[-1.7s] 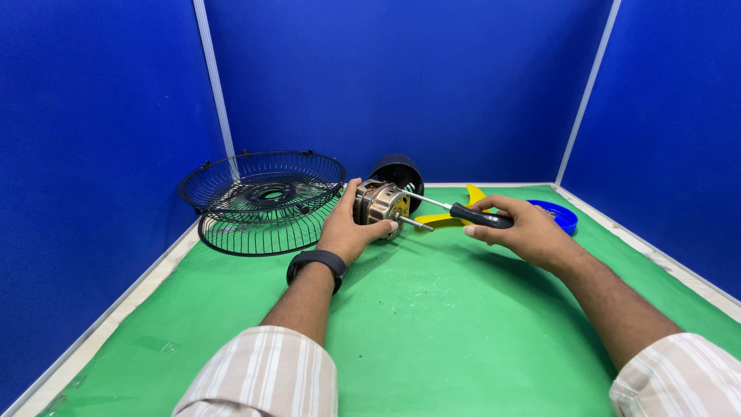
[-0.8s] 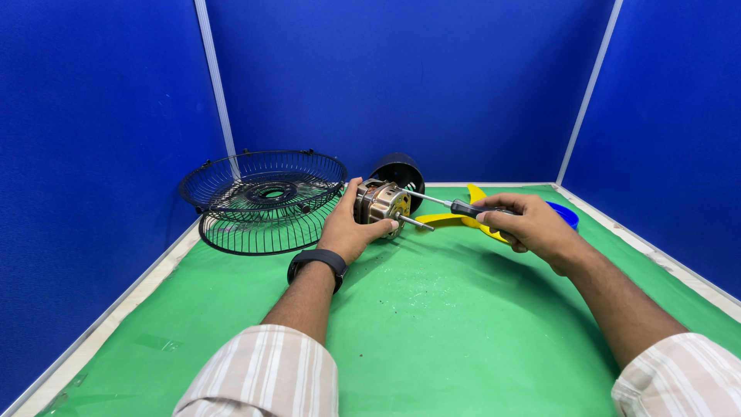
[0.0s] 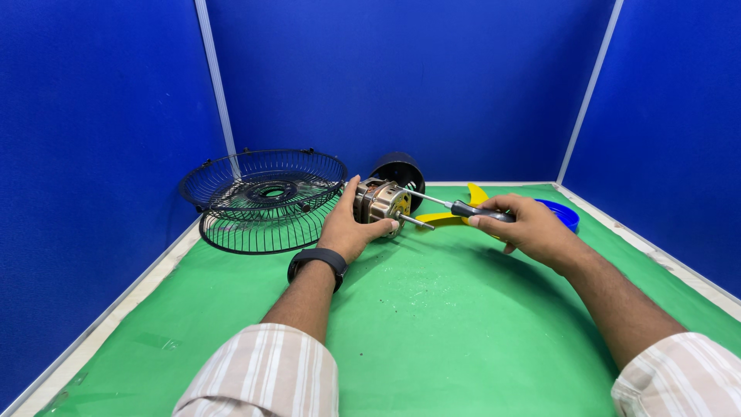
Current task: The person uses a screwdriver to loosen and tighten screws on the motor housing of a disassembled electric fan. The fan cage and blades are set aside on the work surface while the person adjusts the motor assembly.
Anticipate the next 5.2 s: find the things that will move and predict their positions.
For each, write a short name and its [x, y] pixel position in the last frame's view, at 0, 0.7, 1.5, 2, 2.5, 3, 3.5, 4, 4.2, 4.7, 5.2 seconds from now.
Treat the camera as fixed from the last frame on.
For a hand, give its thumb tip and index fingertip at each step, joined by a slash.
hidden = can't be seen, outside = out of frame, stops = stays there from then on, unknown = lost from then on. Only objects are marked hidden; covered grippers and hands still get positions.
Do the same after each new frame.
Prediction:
left hand: [396, 229]/[354, 175] [399, 225]/[357, 180] [397, 224]/[356, 177] [397, 225]/[363, 180] [398, 225]/[359, 179] [397, 224]/[360, 178] [398, 227]/[368, 181] [394, 224]/[355, 178] stops
right hand: [471, 223]/[478, 216] [473, 230]/[474, 218] [466, 228]/[468, 212] [481, 205]/[468, 190] [493, 204]/[484, 218] [466, 245]/[479, 222] [472, 219]/[479, 224] [474, 229]/[478, 215] [472, 233]/[478, 213] [478, 225]/[479, 211] [480, 223]/[481, 210]

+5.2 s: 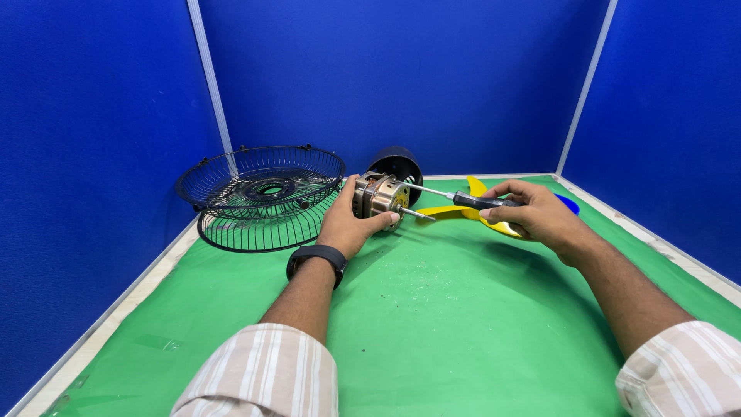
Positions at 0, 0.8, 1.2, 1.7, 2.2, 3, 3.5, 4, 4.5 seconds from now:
left hand: [397, 220]/[354, 173] [400, 220]/[363, 179] [401, 219]/[360, 177] [401, 220]/[370, 183] [402, 219]/[367, 180] [401, 221]/[369, 182] [402, 218]/[368, 181] [402, 220]/[365, 180] [399, 208]/[376, 174]

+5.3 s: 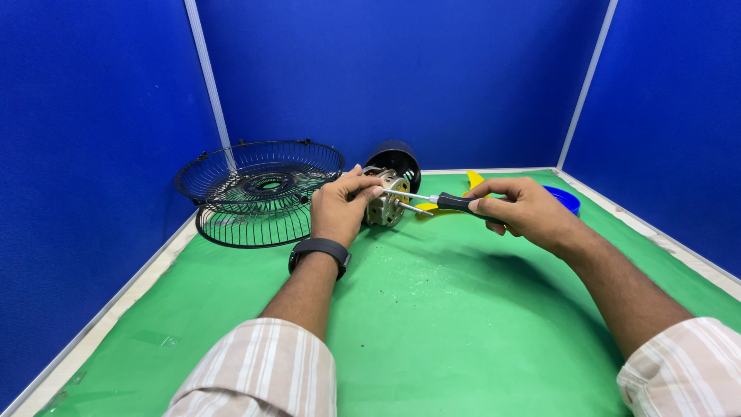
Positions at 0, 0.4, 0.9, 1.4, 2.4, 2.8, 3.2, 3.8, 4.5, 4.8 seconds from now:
left hand: [379, 190]/[377, 175] [373, 194]/[355, 163] [376, 196]/[365, 175] [378, 196]/[366, 176] [380, 194]/[366, 184] [376, 196]/[372, 180] [377, 197]/[372, 179] [373, 203]/[358, 172] [374, 201]/[374, 175] [372, 205]/[369, 183]
right hand: [476, 206]/[466, 208] [473, 213]/[468, 202] [471, 216]/[464, 190] [469, 214]/[472, 210] [470, 214]/[472, 207] [477, 214]/[479, 204] [475, 215]/[480, 207] stops

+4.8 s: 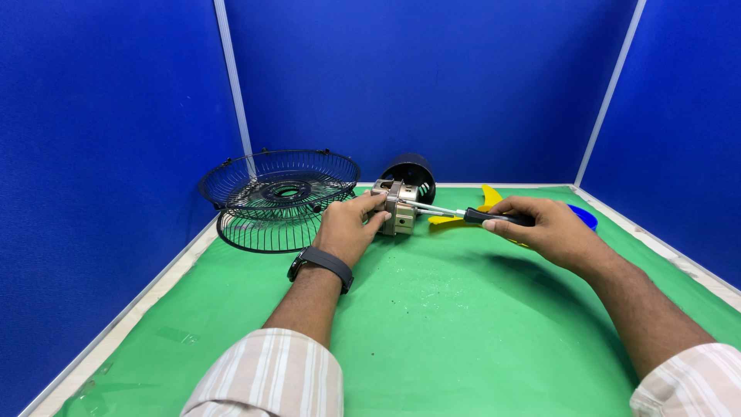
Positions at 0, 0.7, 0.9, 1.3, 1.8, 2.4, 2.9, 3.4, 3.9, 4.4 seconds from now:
left hand: [387, 215]/[385, 194] [386, 236]/[383, 199] [391, 237]/[383, 193] [387, 234]/[384, 196] [382, 230]/[378, 185] [372, 233]/[381, 191] stops
right hand: [488, 227]/[491, 225] [488, 226]/[492, 225] [488, 226]/[492, 225] [488, 227]/[490, 223] [495, 218]/[496, 209] [493, 217]/[489, 204] [485, 243]/[494, 224] [488, 234]/[490, 220] [484, 239]/[490, 225] [477, 241]/[485, 222]

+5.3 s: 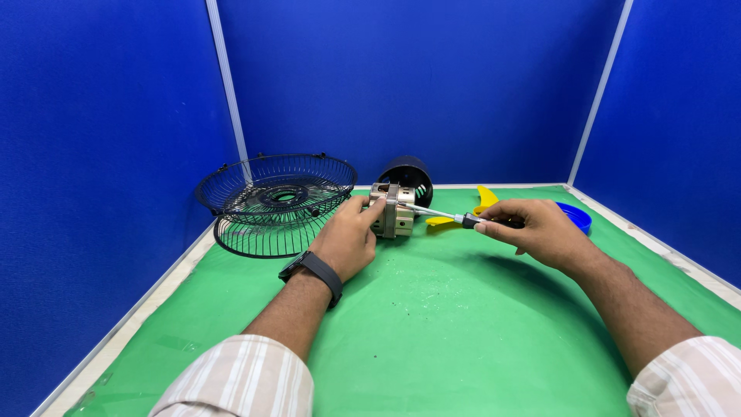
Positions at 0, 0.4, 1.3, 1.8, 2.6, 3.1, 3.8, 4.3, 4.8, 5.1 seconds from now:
left hand: [368, 232]/[383, 201] [366, 232]/[377, 190] [359, 234]/[380, 199] [360, 234]/[381, 196] [354, 231]/[376, 193] [353, 236]/[379, 195] [357, 236]/[381, 196] [362, 230]/[384, 196] [358, 233]/[371, 179] [360, 238]/[381, 197]
right hand: [475, 228]/[481, 223] [478, 227]/[480, 223] [471, 236]/[477, 221] [481, 228]/[479, 214] [482, 223]/[485, 214] [469, 228]/[473, 215] [476, 228]/[486, 217] [477, 233]/[484, 215] [470, 231]/[472, 218] [472, 234]/[470, 212]

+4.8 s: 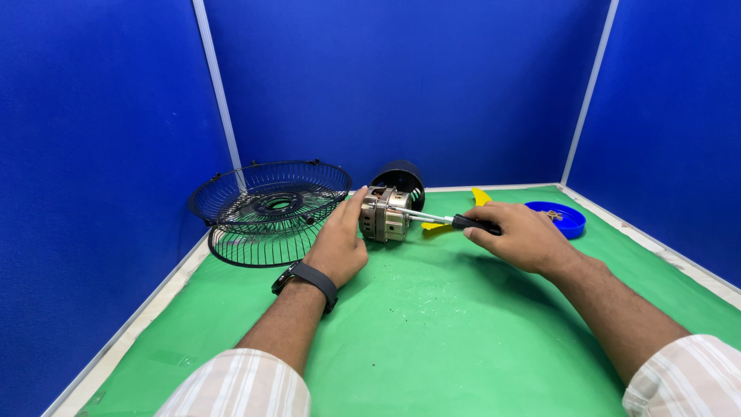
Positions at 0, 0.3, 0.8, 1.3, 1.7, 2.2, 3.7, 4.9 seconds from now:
left hand: [353, 240]/[364, 185] [355, 244]/[374, 202] [357, 245]/[372, 196] [361, 244]/[377, 196] [362, 243]/[375, 200] [364, 247]/[367, 188] [356, 249]/[373, 208] [358, 240]/[375, 201]
right hand: [464, 234]/[465, 221] [466, 237]/[463, 215] [470, 226]/[465, 203] [468, 234]/[472, 216] [470, 229]/[466, 216] [462, 242]/[467, 226] [463, 243]/[472, 226] [474, 229]/[471, 206]

